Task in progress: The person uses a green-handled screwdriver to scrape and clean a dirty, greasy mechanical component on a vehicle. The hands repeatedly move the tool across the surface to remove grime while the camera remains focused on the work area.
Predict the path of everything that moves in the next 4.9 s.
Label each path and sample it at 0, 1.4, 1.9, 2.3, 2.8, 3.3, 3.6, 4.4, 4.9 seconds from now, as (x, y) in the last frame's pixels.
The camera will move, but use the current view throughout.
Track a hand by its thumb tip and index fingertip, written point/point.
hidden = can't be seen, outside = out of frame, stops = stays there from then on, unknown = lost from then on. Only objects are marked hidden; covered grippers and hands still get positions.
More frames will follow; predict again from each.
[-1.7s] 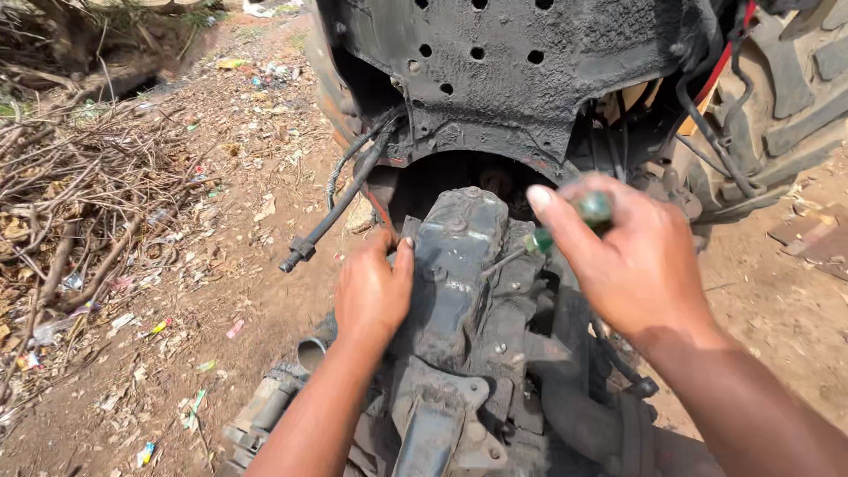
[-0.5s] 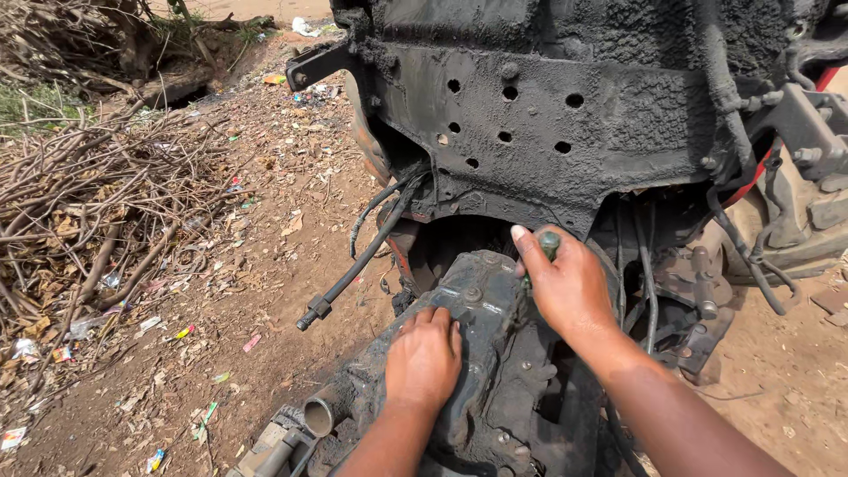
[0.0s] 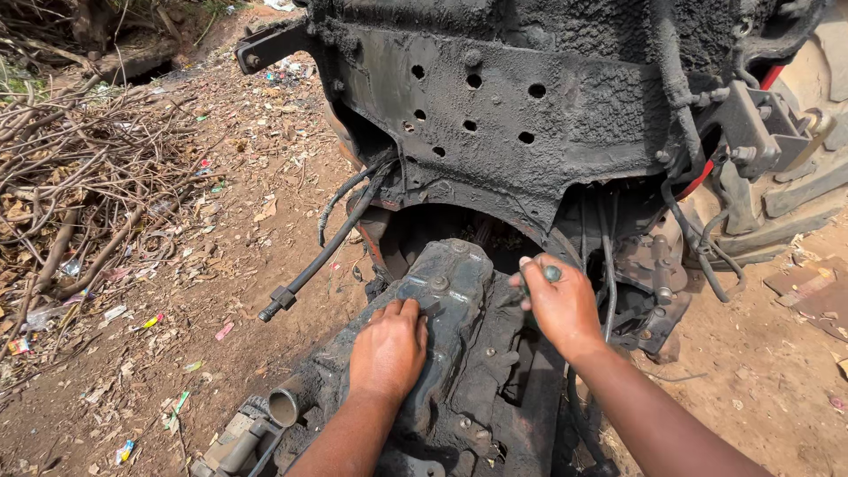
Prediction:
green-handled screwdriver: (541, 281) (471, 350) (505, 293) (494, 267) (511, 260) (478, 275) (479, 272) (467, 276) (484, 285)
left hand: (421, 320)/(408, 317) (438, 299)/(429, 291) (440, 302)/(430, 294) (440, 301)/(432, 292) (439, 300)/(431, 292) (437, 293)/(429, 284) stops
right hand: (520, 270)/(518, 295) (451, 342)/(460, 339) (490, 273)/(491, 295) (484, 247)/(480, 265) (483, 258)/(484, 283) (460, 268)/(464, 284) (458, 265)/(463, 280) (448, 273)/(463, 284) (461, 270)/(466, 287)

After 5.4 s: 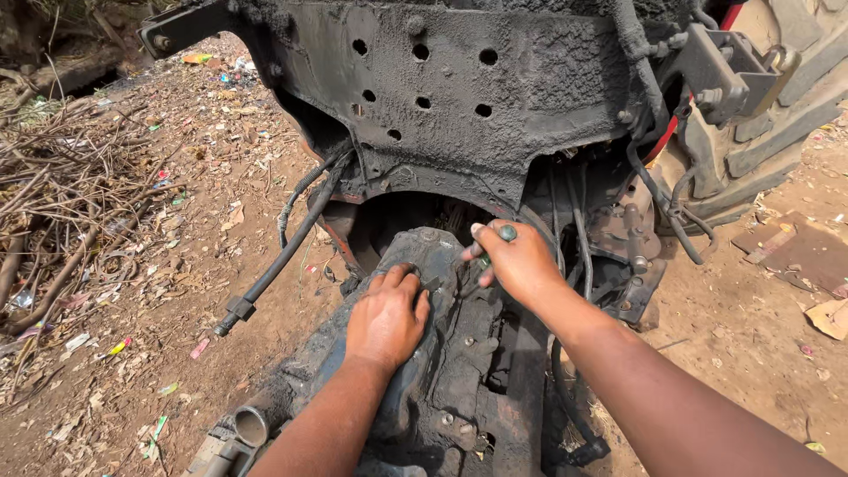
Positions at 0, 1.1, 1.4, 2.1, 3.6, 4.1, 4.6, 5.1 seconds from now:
green-handled screwdriver: (494, 248) (521, 301) (520, 310) (504, 301) (483, 280) (486, 278) (499, 300) (498, 293)
right hand: (469, 248)/(471, 273) (499, 276)/(492, 294) (496, 276)/(498, 302) (504, 268)/(502, 291) (464, 265)/(481, 293) (461, 272)/(478, 293) (476, 260)/(483, 289) (485, 271)/(493, 296)

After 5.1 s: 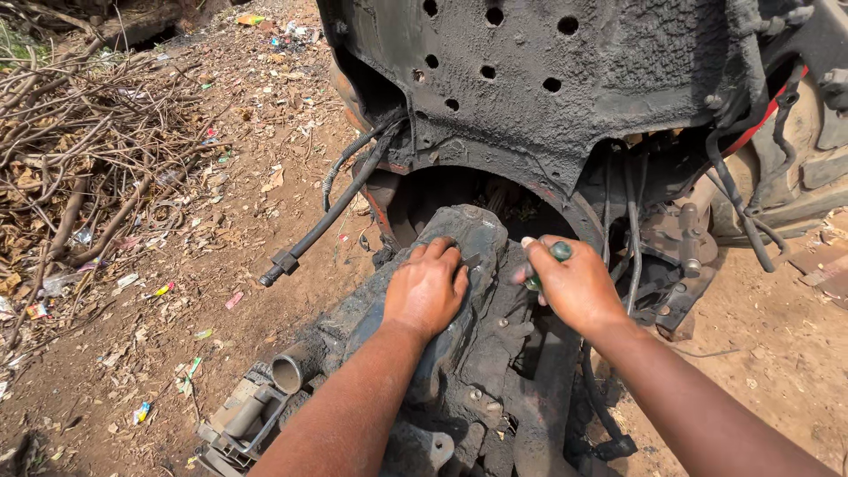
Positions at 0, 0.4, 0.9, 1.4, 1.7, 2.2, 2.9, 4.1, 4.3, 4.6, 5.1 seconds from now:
green-handled screwdriver: (539, 276) (565, 271) (556, 285) (562, 311) (562, 308) (548, 266) (562, 304) (549, 282) (542, 290) (554, 294) (537, 317)
right hand: (528, 251)/(533, 278) (554, 235)/(552, 265) (570, 255)/(558, 275) (587, 280)/(572, 294) (562, 272)/(550, 293) (541, 250)/(534, 274) (547, 276)/(541, 305) (552, 244)/(546, 271) (538, 254)/(538, 282) (534, 268)/(522, 294) (544, 293)/(524, 311)

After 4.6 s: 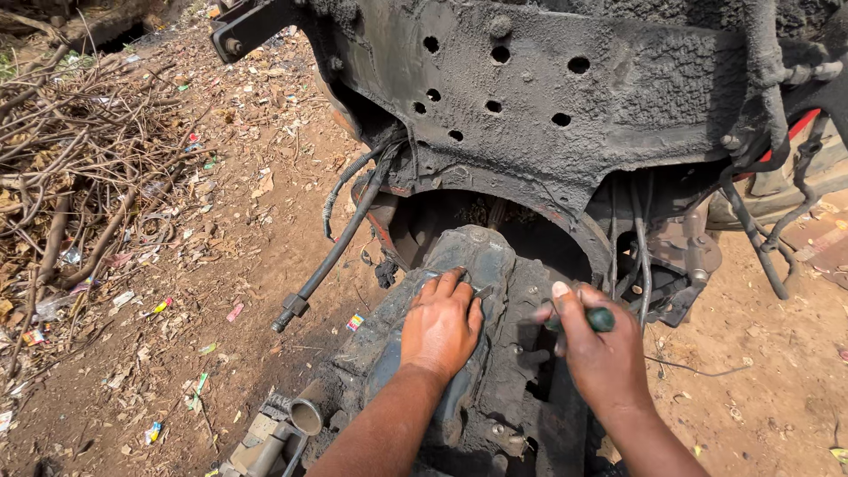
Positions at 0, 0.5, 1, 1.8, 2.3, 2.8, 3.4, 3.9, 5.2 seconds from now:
green-handled screwdriver: (572, 322) (555, 343) (556, 378) (549, 359) (501, 384) (536, 440) (582, 453) (544, 371) (578, 384)
right hand: (550, 297)/(539, 321) (561, 319)/(542, 336) (552, 371)/(545, 371) (531, 350)/(530, 371) (475, 386)/(485, 403) (496, 438)/(502, 435) (529, 438)/(528, 437) (523, 368)/(524, 378) (561, 392)/(568, 400)

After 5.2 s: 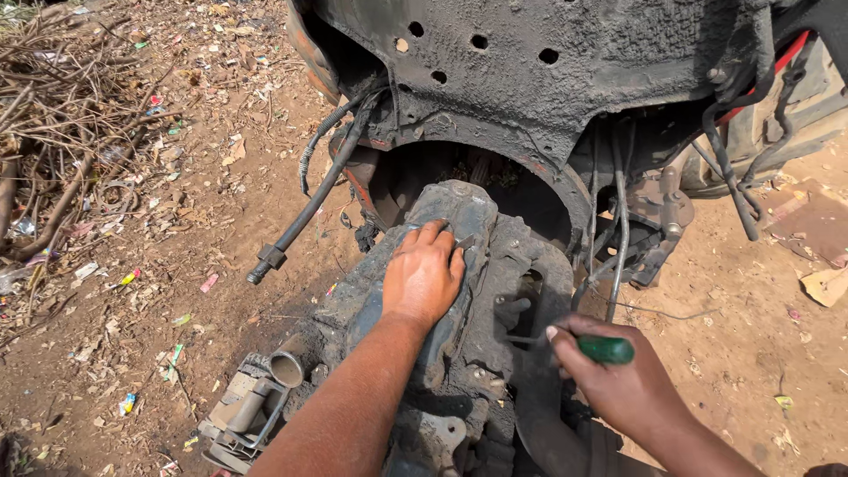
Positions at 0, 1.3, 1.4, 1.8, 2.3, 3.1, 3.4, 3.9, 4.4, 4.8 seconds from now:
green-handled screwdriver: (572, 344) (568, 331) (557, 337) (560, 349) (545, 366) (584, 332) (569, 334) (564, 341) (571, 331) (577, 352)
right hand: (556, 352)/(562, 361) (566, 331)/(552, 344) (562, 329)/(548, 336) (564, 347)/(546, 351) (515, 353)/(518, 342) (546, 319)/(537, 336) (542, 314)/(540, 338) (563, 335)/(549, 347) (571, 326)/(555, 341) (566, 322)/(552, 342)

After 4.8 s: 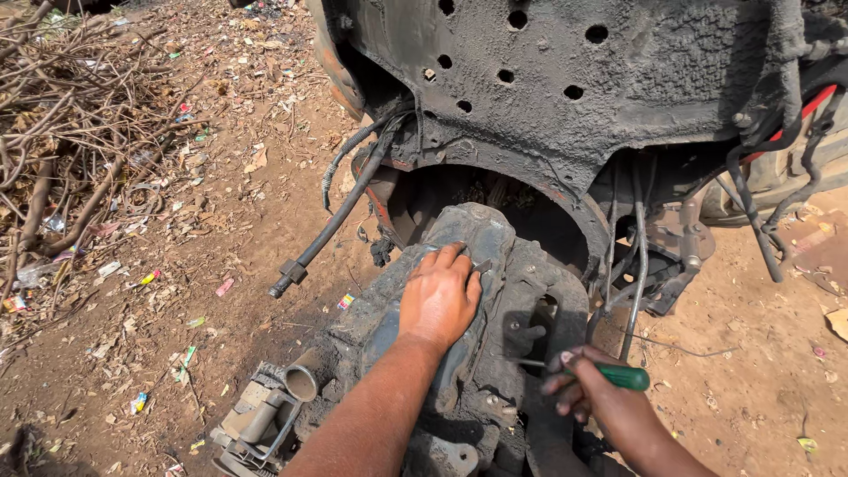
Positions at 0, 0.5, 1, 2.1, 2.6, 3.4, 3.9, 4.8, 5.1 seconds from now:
green-handled screwdriver: (583, 371) (545, 348) (535, 331) (538, 359) (541, 343) (555, 396) (548, 420) (549, 359) (529, 391)
left hand: (473, 274)/(462, 265) (472, 273)/(461, 264) (472, 272)/(461, 264) (472, 273)/(462, 262) (473, 273)/(462, 264) (474, 272)/(464, 264) (475, 272)/(465, 264) (441, 250)/(428, 255) (444, 253)/(430, 260)
right hand: (573, 341)/(559, 360) (519, 341)/(529, 358) (525, 316)/(521, 340) (513, 338)/(514, 369) (529, 330)/(525, 361) (519, 392)/(516, 421) (523, 407)/(525, 419) (535, 351)/(533, 341) (512, 371)/(510, 359)

